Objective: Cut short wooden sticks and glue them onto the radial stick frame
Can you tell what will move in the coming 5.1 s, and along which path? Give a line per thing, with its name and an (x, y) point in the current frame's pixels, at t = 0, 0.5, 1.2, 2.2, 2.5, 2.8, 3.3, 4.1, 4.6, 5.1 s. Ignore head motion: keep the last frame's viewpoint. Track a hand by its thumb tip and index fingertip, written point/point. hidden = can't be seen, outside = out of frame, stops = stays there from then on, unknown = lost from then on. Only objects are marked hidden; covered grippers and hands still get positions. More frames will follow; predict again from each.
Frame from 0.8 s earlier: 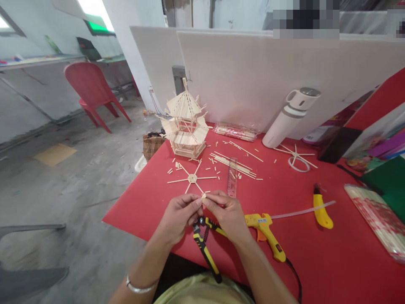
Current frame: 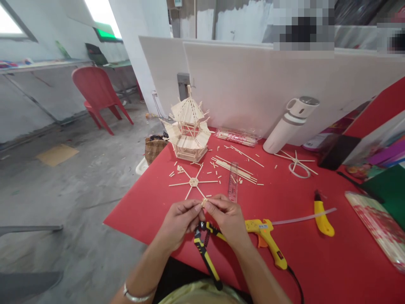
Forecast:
yellow and black snips: (204, 242) (204, 242) (204, 242) (204, 242) (204, 242) (200, 238) (200, 240) (229, 214) (199, 203) (201, 203)
thin wooden stick: (201, 204) (201, 204) (198, 205) (189, 200) (187, 200) (187, 202) (174, 202) (168, 184) (169, 178) (181, 180)
short wooden stick piece: (204, 201) (204, 201) (202, 201) (203, 206) (200, 210) (200, 210) (200, 210) (200, 210) hidden hidden
left hand: (205, 205)/(204, 215) (205, 205)/(204, 214) (203, 206)/(202, 217) (189, 203)/(191, 216) (187, 203)/(189, 215) (188, 206)/(188, 218) (177, 206)/(178, 213) (168, 190)/(171, 198) (168, 184)/(170, 192) (181, 185)/(179, 198)
right hand: (206, 203)/(202, 202) (206, 202)/(201, 202) (203, 200)/(201, 205) (204, 207)/(204, 212) (205, 212)/(204, 208) (198, 241)/(204, 229) (211, 275)/(201, 231) (208, 266)/(204, 223) (212, 236)/(203, 193) (215, 233)/(208, 191)

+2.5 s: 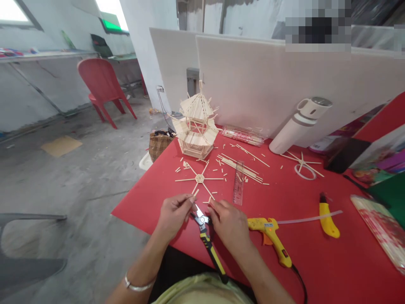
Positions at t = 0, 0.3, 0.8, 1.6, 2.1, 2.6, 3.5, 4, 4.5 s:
yellow and black snips: (206, 236) (205, 232) (204, 234) (235, 211) (206, 199) (208, 198) (207, 204) (209, 208) (210, 207)
thin wooden stick: (196, 194) (195, 197) (184, 196) (180, 177) (180, 171) (193, 174) (194, 179) (195, 183) (197, 182)
left hand: (196, 197)/(196, 210) (196, 200)/(195, 212) (186, 199)/(186, 206) (181, 183)/(182, 191) (180, 177)/(181, 185) (194, 179)/(190, 192) (194, 183)/(192, 189) (196, 186)/(187, 201) (198, 186)/(192, 198)
right hand: (211, 207)/(210, 204) (205, 235)/(210, 223) (216, 269)/(207, 226) (216, 259)/(212, 218) (220, 231)/(212, 189) (222, 228)/(216, 187) (215, 232)/(213, 195) (217, 237)/(212, 199) (220, 234)/(217, 195)

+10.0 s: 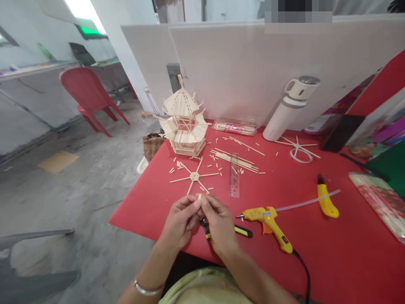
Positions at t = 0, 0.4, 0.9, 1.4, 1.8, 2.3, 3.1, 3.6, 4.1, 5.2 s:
yellow and black snips: (214, 231) (214, 231) (214, 231) (214, 231) (214, 231) (214, 231) (214, 231) (216, 237) (206, 216) (195, 215)
thin wooden stick: (199, 198) (198, 200) (198, 199) (199, 199) (199, 199) (199, 199) (188, 196) (176, 195) (174, 184) (179, 193)
left hand: (201, 201)/(199, 206) (201, 204)/(201, 208) (200, 203)/(204, 202) (201, 204)/(207, 205) (204, 201)/(206, 210) (202, 201)/(205, 207) (189, 201)/(190, 209) (177, 200)/(179, 204) (174, 192)/(174, 197) (174, 198)/(171, 211)
right hand: (203, 198)/(195, 198) (202, 199)/(198, 199) (201, 199)/(196, 199) (203, 196)/(200, 198) (202, 194)/(203, 195) (202, 195)/(203, 195) (205, 213)/(207, 197) (239, 271)/(229, 227) (212, 255)/(196, 225) (206, 246)/(201, 203)

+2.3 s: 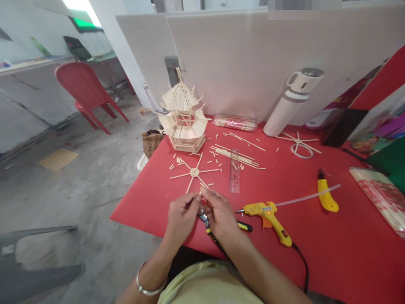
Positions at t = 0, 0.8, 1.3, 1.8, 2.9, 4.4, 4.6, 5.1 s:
yellow and black snips: (214, 231) (214, 231) (216, 232) (206, 211) (195, 211) (200, 214) (200, 215) (207, 229)
thin wooden stick: (199, 195) (188, 192) (176, 191) (173, 180) (178, 189) (186, 192) stops
left hand: (202, 197)/(205, 202) (189, 197)/(190, 204) (176, 196)/(179, 199) (173, 188)/(174, 193) (174, 193)/(170, 207) (184, 197)/(175, 212) (181, 195)/(174, 209) (182, 195)/(183, 202)
right hand: (202, 191)/(203, 191) (205, 209)/(207, 193) (239, 264)/(228, 222) (212, 249)/(196, 220) (206, 240)/(201, 199) (208, 246)/(202, 203) (211, 249)/(204, 204) (208, 247)/(211, 219)

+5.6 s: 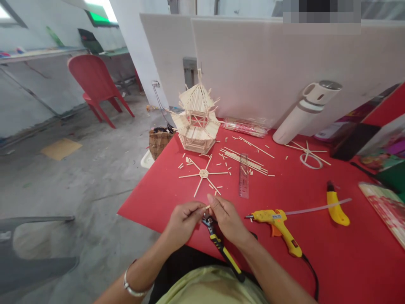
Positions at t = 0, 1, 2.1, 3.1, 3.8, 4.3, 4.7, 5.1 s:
thin wooden stick: (206, 208) (198, 195) (196, 194) (210, 193) (211, 200) stops
left hand: (207, 208)/(208, 219) (199, 197)/(201, 198) (197, 195)/(198, 200) (216, 197)/(215, 208) (217, 204)/(215, 211) stops
right hand: (209, 197)/(213, 214) (210, 193)/(214, 199) (213, 193)/(213, 194) (216, 193)/(211, 194) (215, 199)/(212, 197) (214, 198)/(210, 197) stops

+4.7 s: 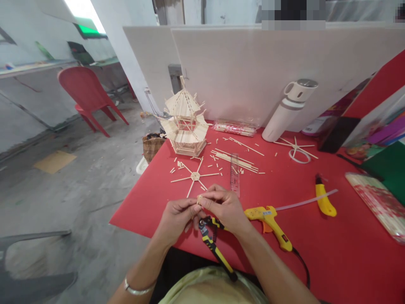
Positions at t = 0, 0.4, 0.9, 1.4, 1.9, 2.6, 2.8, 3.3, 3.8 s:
yellow and black snips: (211, 236) (211, 236) (211, 236) (211, 236) (211, 236) (207, 231) (213, 234) (235, 223) (196, 210)
thin wooden stick: (198, 202) (197, 202) (198, 200) (196, 199) (196, 199) (184, 197) (184, 196) (180, 197) (174, 189)
left hand: (203, 205)/(203, 214) (204, 204)/(204, 214) (200, 203)/(203, 205) (199, 199)/(200, 211) (200, 200)/(201, 209) (183, 199)/(187, 208) (183, 200)/(187, 205) (180, 203)/(183, 207) (173, 197)/(173, 210)
right hand: (200, 200)/(197, 201) (199, 199)/(196, 200) (200, 195)/(199, 197) (199, 193)/(198, 196) (200, 192)/(198, 196) (205, 241)/(209, 215) (224, 267)/(215, 228) (233, 273)/(212, 231) (208, 237)/(200, 197)

